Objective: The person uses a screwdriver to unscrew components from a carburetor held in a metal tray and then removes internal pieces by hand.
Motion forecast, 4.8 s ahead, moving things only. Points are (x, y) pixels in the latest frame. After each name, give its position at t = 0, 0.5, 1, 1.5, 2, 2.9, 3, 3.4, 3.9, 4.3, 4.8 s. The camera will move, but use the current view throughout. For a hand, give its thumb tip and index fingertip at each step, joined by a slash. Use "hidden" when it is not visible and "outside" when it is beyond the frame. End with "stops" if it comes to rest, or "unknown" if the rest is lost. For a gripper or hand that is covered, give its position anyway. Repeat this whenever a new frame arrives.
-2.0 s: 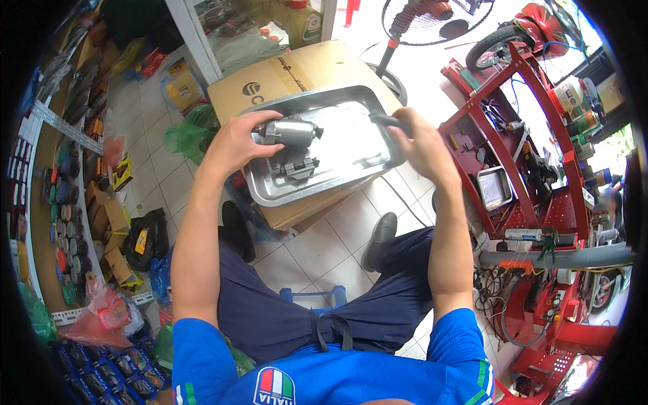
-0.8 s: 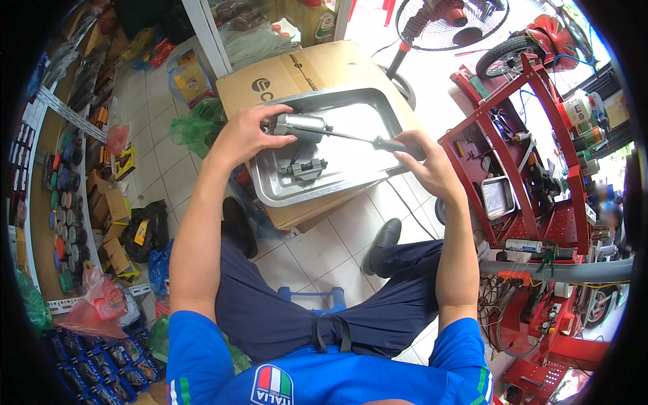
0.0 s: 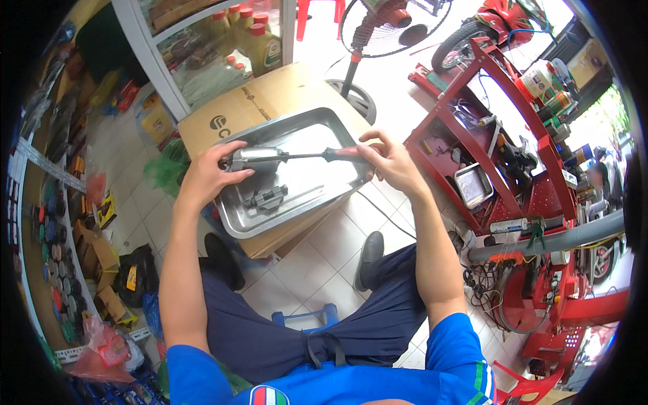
right hand: (360, 148)/(361, 145) (367, 154)/(364, 141) (368, 154)/(367, 136) (371, 149)/(369, 143) (377, 149)/(373, 147) (377, 149)/(369, 143) (375, 148)/(368, 140) (377, 149)/(369, 143) (375, 153)/(368, 145) (372, 147)/(367, 142) (373, 145)/(370, 142)

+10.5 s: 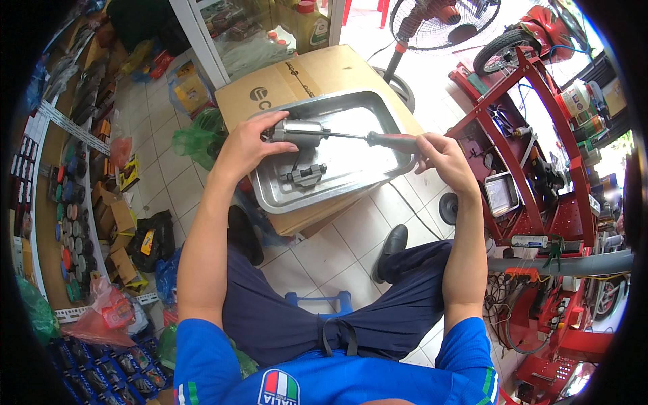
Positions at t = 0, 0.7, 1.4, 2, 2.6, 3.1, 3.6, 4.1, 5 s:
red and black screwdriver: (372, 139) (370, 135) (367, 138) (371, 140) (371, 139) (388, 130) (395, 123) (381, 132) (375, 135)
right hand: (415, 141)/(410, 140) (411, 141)/(408, 131) (407, 145)/(401, 144) (412, 135)/(405, 143) (410, 142)/(405, 152) (435, 119)/(417, 129) (437, 119)/(426, 123) (413, 147)/(416, 133) (400, 156)/(403, 137)

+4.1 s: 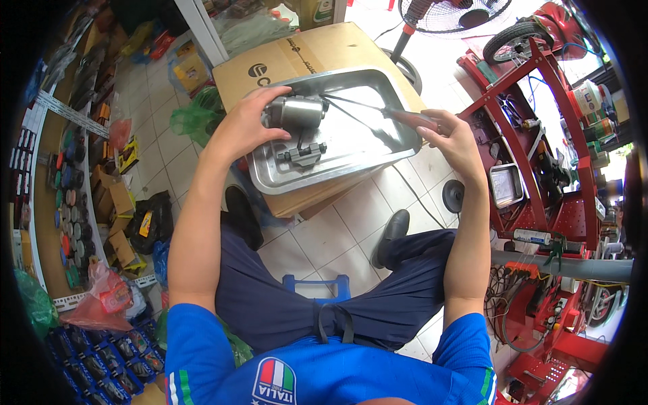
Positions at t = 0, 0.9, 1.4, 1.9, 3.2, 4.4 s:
red and black screwdriver: (387, 112) (379, 115) (385, 109) (396, 98) (392, 105) (391, 103)
silver cylindrical motor-like part (carburetor): (297, 111) (297, 113) (312, 114) (375, 122) (371, 109) (371, 109)
dark metal T-shaped tool with bolt: hidden hidden hidden hidden (309, 104) (330, 89)
left hand: (286, 136)/(288, 90) (295, 129)/(300, 93) (290, 124)/(309, 98) (334, 127)/(366, 110) (314, 115)/(301, 94) (331, 105)/(321, 82)
right hand: (420, 130)/(423, 116) (405, 138)/(410, 119) (408, 125)/(414, 116) (418, 118)/(423, 113) (407, 134)/(414, 120) (326, 129)/(332, 142)

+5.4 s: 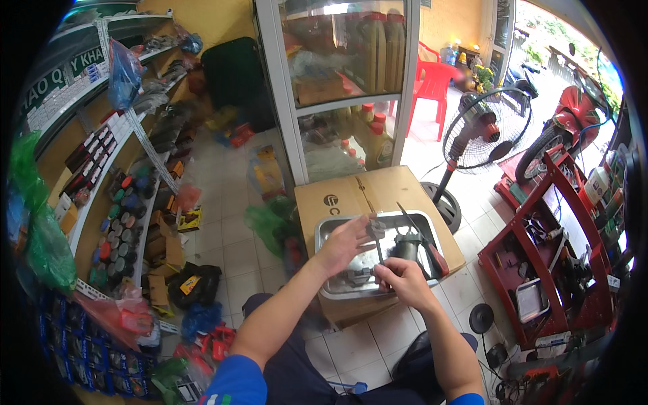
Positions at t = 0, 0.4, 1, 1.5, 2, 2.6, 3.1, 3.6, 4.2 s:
dark metal T-shaped tool with bolt: (377, 232) (374, 238) (375, 244) (383, 246) (386, 242) (397, 240) (389, 234) (366, 247) (377, 263)
dark metal block tool with bolt: (360, 275) (360, 275) (360, 275) (360, 275) (360, 275) (360, 275) (362, 274) (356, 273) (357, 254)
left hand: (360, 216)/(374, 216) (360, 221)/(377, 215) (370, 254)/(376, 211) (383, 264)/(386, 216) (387, 261)/(385, 212) (373, 233)/(376, 223) (356, 281)/(356, 257) (351, 284)/(353, 268) (351, 261)/(357, 243)
right hand: (376, 267)/(377, 280) (376, 271)/(377, 285) (382, 275)/(381, 272) (372, 266)/(386, 237) (378, 260)/(384, 237) (416, 233)/(390, 235) (385, 238)/(381, 234) (376, 252)/(374, 233) (380, 245)/(378, 240)

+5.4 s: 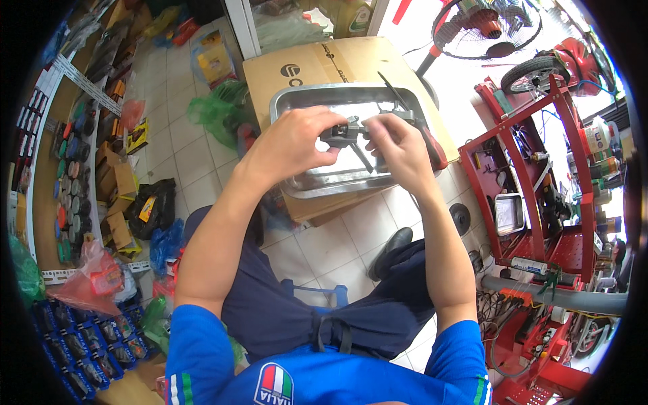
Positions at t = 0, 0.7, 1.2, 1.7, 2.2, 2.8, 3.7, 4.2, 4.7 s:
right hand: (370, 121)/(366, 132) (368, 121)/(367, 141) (362, 130)/(365, 130) (361, 130)/(366, 134) (368, 117)/(366, 145) (360, 133)/(364, 133) (362, 133)/(365, 136) (370, 118)/(365, 145) (365, 134)/(366, 131)

